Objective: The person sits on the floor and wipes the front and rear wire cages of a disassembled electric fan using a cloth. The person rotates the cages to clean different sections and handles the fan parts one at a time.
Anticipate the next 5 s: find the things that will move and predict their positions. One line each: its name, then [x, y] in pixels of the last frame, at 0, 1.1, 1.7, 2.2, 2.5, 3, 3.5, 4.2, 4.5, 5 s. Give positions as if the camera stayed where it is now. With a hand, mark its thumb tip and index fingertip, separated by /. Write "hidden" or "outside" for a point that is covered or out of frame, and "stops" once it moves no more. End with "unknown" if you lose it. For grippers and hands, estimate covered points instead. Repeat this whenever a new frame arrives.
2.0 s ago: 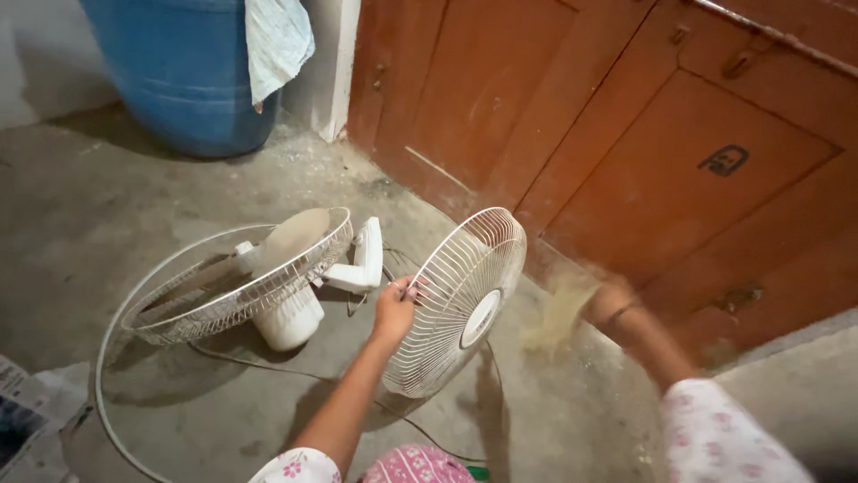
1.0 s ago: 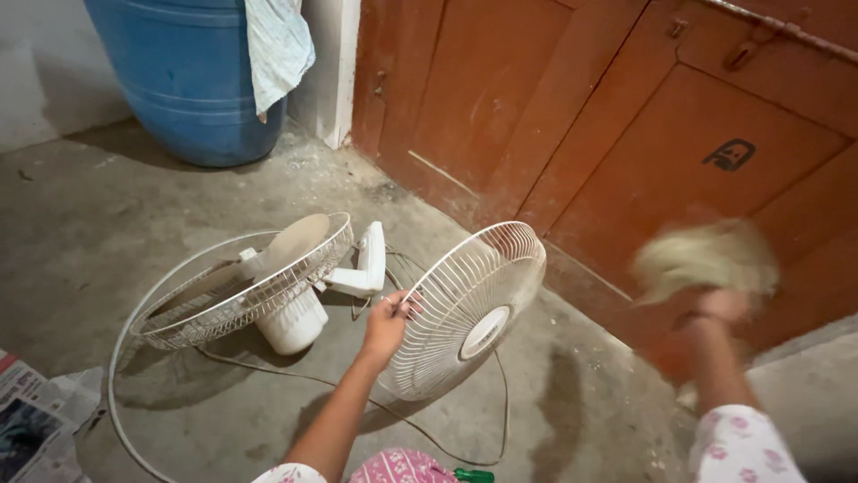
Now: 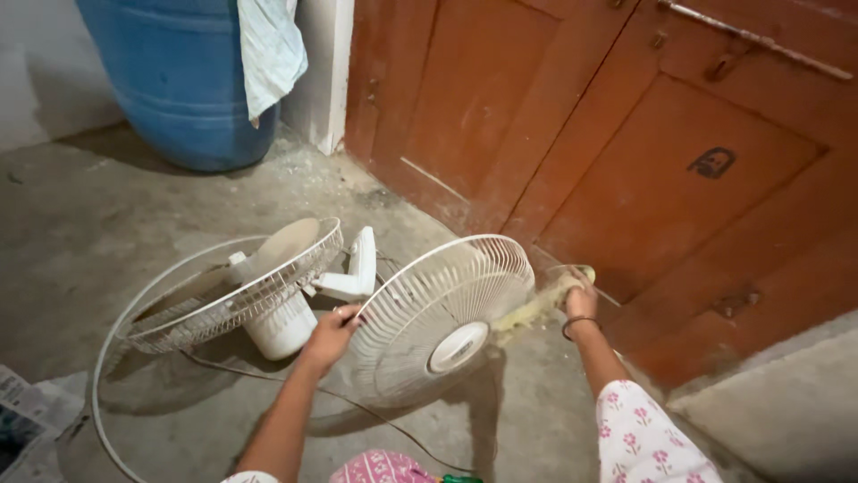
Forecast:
white wire front fan cage: [437, 322] [310, 353] [348, 352] [371, 344] [370, 347] [371, 345] [371, 348] [351, 345] [344, 354] [334, 359]
pale yellow cleaning cloth: [543, 301] [421, 260] [733, 221] [524, 258] [759, 256] [460, 342] [569, 274] [569, 233] [434, 270] [416, 295]
left hand: [359, 322]/[367, 313] [303, 330]/[258, 278] [353, 308]/[316, 258] [381, 312]/[352, 259] [373, 310]/[344, 260] [376, 310]/[348, 257] [371, 316]/[347, 263] [332, 314]/[310, 261] [318, 329]/[302, 272] [283, 342]/[267, 298]
right hand: [567, 291]/[563, 270] [449, 215]/[444, 207] [483, 236]/[477, 235] [542, 258]/[547, 245] [673, 216]/[683, 194] [485, 336]/[469, 325] [508, 278]/[504, 270] [552, 263]/[546, 237] [433, 258]/[423, 242] [435, 260]/[434, 249]

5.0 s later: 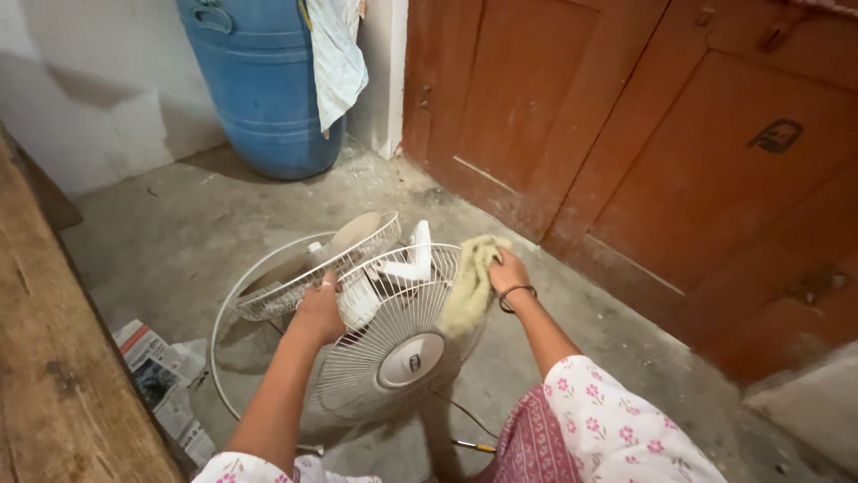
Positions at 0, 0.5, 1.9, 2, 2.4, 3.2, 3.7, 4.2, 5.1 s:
white wire front fan cage: [393, 338] [383, 345] [387, 352] [385, 358] [389, 350] [360, 357] [358, 342] [347, 343] [350, 341]
pale yellow cleaning cloth: [468, 284] [412, 281] [463, 256] [438, 271] [435, 265] [477, 239] [343, 274] [424, 257] [385, 284]
left hand: [349, 320]/[336, 282] [345, 328]/[333, 287] [338, 343]/[337, 296] [343, 343]/[339, 296] [339, 342]/[333, 302] [349, 284]/[360, 300] [336, 287]/[339, 284] [334, 275]/[341, 284] [326, 274]/[324, 272]
right hand: [486, 251]/[485, 242] [437, 255]/[429, 240] [466, 237]/[461, 242] [403, 267]/[404, 261] [443, 254]/[446, 259] [526, 195]/[487, 195] [378, 282]/[361, 263] [389, 267]/[382, 252] [398, 277]/[380, 266]

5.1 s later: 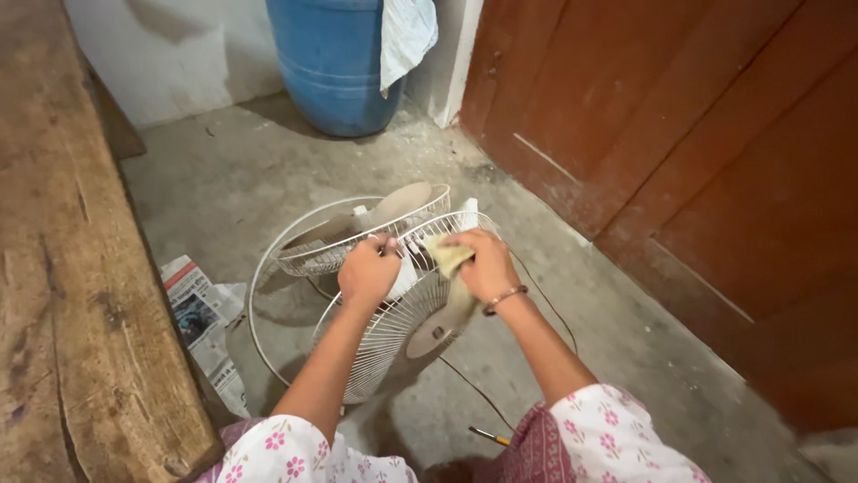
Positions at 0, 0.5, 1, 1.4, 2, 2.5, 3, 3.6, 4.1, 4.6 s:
white wire front fan cage: [409, 311] [398, 307] [407, 311] [409, 308] [410, 308] [406, 303] [402, 303] [387, 311] [382, 306] [425, 290]
pale yellow cleaning cloth: [452, 260] [435, 249] [444, 241] [465, 239] [443, 240] [465, 246] [489, 271] [453, 274] [470, 308] [428, 237]
left hand: [394, 241]/[391, 238] [385, 238]/[382, 236] [403, 243]/[401, 242] [398, 239]/[398, 241] [401, 237]/[401, 240] [394, 234]/[396, 241] [387, 237]/[391, 233] [407, 247]/[406, 235] [374, 235]/[375, 244] [387, 245]/[396, 257]
right hand: [466, 255]/[449, 241] [457, 258]/[431, 240] [468, 242]/[443, 216] [472, 247]/[454, 225] [466, 253]/[442, 223] [471, 247]/[451, 225] [497, 261]/[476, 244] [473, 272]/[438, 256] [481, 278]/[458, 275] [444, 243]/[422, 223]

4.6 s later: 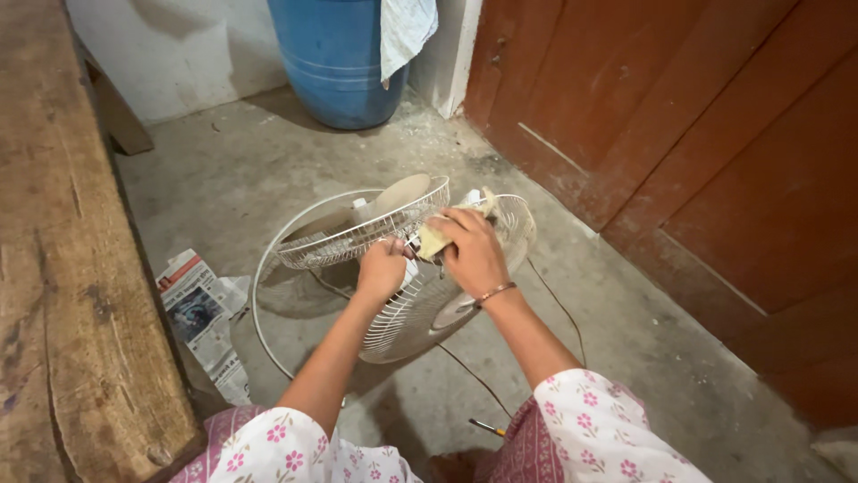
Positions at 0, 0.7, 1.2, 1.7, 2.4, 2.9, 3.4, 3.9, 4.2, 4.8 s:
white wire front fan cage: [436, 288] [431, 294] [432, 290] [430, 287] [424, 301] [420, 284] stops
pale yellow cleaning cloth: [438, 236] [438, 226] [461, 225] [492, 222] [446, 240] [472, 286] [456, 241] [449, 245] [466, 261] [454, 271]
left hand: [398, 243]/[407, 255] [403, 240]/[406, 249] [398, 238]/[406, 254] [394, 238]/[402, 253] [410, 232]/[410, 237] [399, 229]/[406, 236] [408, 235]/[413, 238] [409, 237]/[416, 242] [400, 233]/[408, 238] [399, 234]/[407, 240]
right hand: [455, 242]/[433, 222] [452, 250]/[425, 226] [467, 247]/[441, 224] [488, 243]/[471, 220] [460, 265]/[421, 245] [481, 278]/[457, 259] [463, 262]/[437, 241] [466, 256]/[442, 234] [463, 267]/[452, 255] [461, 269]/[444, 246]

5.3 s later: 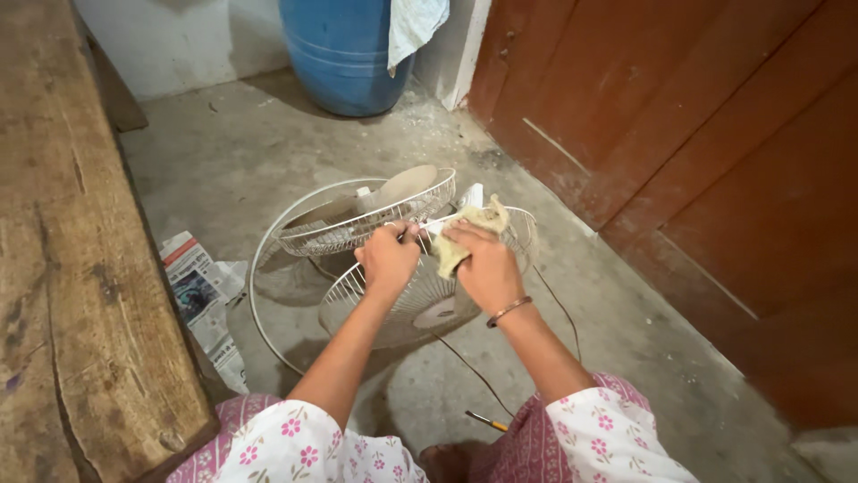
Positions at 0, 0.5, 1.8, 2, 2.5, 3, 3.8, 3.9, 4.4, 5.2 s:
white wire front fan cage: [424, 287] [421, 286] [414, 291] [412, 283] [411, 284] [411, 289] [400, 293] stops
pale yellow cleaning cloth: [464, 233] [464, 233] [460, 238] [470, 234] [468, 249] [466, 237] [448, 248] [456, 252] [446, 237] [465, 294]
left hand: [412, 228]/[418, 234] [406, 227]/[414, 233] [405, 234]/[409, 223] [403, 231]/[408, 223] [396, 229]/[404, 225] [396, 232]/[403, 225] [404, 228]/[402, 219] [401, 226]/[400, 219] [406, 227]/[403, 222] [414, 237]/[414, 231]
right hand: [465, 253]/[448, 232] [465, 253]/[446, 236] [458, 265]/[438, 244] [469, 257]/[449, 233] [466, 263]/[451, 241] [468, 260]/[447, 237] [447, 267]/[426, 240] [448, 276]/[430, 255] [455, 256]/[436, 233] [463, 250]/[459, 232]

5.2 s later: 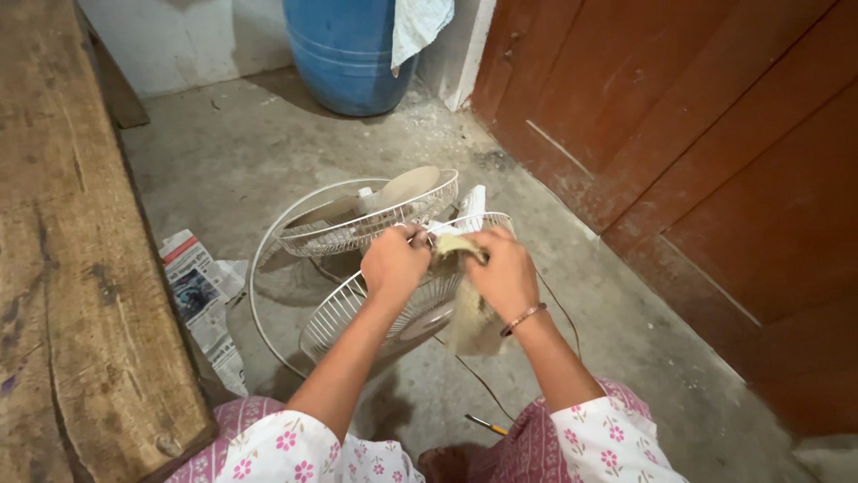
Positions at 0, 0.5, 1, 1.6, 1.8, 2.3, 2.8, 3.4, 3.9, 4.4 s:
white wire front fan cage: [406, 298] [407, 298] [408, 293] [409, 295] [403, 284] [393, 295] [392, 298] [390, 296] [393, 289] [391, 288]
pale yellow cleaning cloth: [471, 298] [476, 310] [460, 276] [464, 282] [469, 286] [456, 229] [466, 248] [460, 238] [474, 271] [463, 269]
left hand: [421, 240]/[421, 233] [422, 240]/[423, 233] [415, 232]/[414, 228] [422, 235]/[420, 232] [405, 226]/[403, 222] [426, 239]/[426, 238] [423, 233]/[420, 232] [420, 232]/[415, 230] [407, 230]/[405, 229] [403, 229]/[403, 226]
right hand: [470, 254]/[466, 236] [470, 257]/[471, 246] [478, 255]/[461, 245] [458, 240]/[460, 231] [463, 264]/[458, 252] [457, 239]/[457, 225] [469, 244]/[469, 230] [463, 232]/[467, 220] [473, 242]/[472, 228] [466, 263]/[461, 251]

